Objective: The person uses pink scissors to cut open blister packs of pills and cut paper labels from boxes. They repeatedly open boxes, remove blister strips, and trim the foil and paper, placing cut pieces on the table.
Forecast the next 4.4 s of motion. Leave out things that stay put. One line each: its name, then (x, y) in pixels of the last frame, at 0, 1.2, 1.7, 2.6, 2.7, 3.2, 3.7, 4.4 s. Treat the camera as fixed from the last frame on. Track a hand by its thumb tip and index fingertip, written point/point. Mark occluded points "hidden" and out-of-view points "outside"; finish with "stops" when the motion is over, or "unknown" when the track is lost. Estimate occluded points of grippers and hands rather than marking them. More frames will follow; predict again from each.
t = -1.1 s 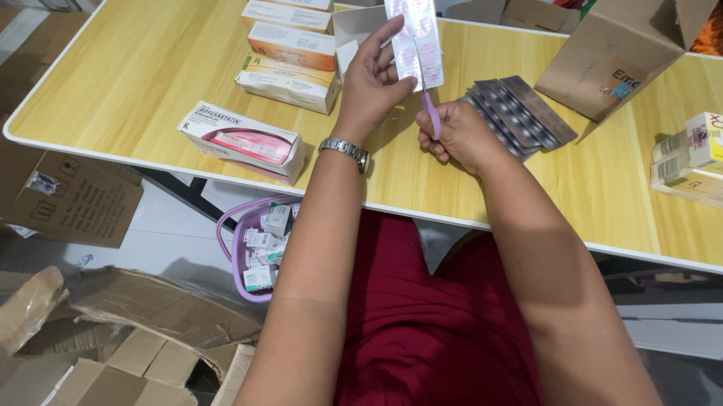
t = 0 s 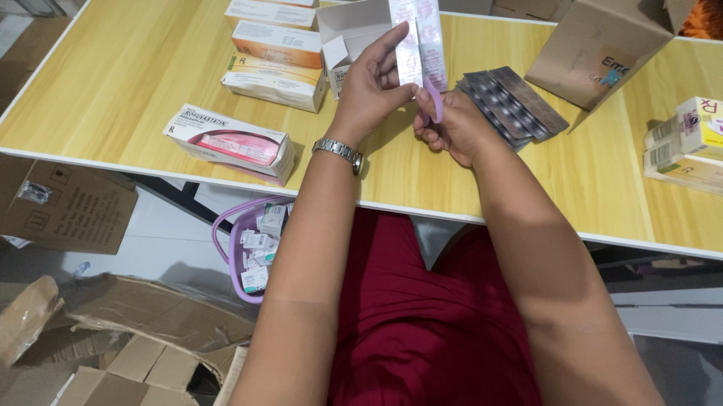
pink-handled scissors: (427, 79) (417, 85) (415, 88) (414, 88) (414, 89) (417, 85) (424, 80) (425, 77)
silver blister pack with pink print: (417, 42) (406, 50) (406, 49) (404, 49) (404, 49) (407, 51) (411, 53) (413, 55)
left hand: (414, 88)/(404, 26) (385, 49)/(382, 61) (384, 50)/(380, 63) (382, 50)/(379, 61) (383, 50)/(379, 62) (385, 51)/(380, 66) (396, 56)/(387, 67) (401, 62)/(392, 75)
right hand: (420, 89)/(423, 123) (411, 104)/(420, 127) (408, 108)/(415, 131) (406, 109)/(413, 128) (406, 109)/(413, 129) (410, 105)/(417, 128) (424, 92)/(411, 105) (424, 90)/(407, 101)

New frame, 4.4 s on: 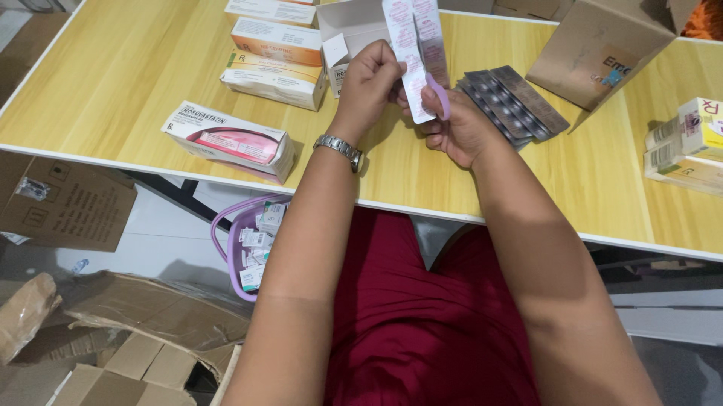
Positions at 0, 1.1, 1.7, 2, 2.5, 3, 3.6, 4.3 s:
silver blister pack with pink print: (416, 54) (417, 57) (416, 58) (416, 59) (423, 70) (423, 69) (421, 69) (426, 78)
left hand: (404, 61)/(394, 73) (400, 60)/(391, 71) (400, 60)/(391, 71) (402, 62)/(392, 73) (410, 76)/(400, 86) (406, 73)/(396, 84) (406, 73)/(395, 82) (410, 78)/(399, 86)
right hand: (427, 89)/(409, 100) (420, 93)/(410, 121) (418, 94)/(412, 123) (422, 90)/(410, 119) (427, 83)/(409, 106) (421, 87)/(405, 109) (419, 89)/(404, 113) (432, 77)/(412, 102)

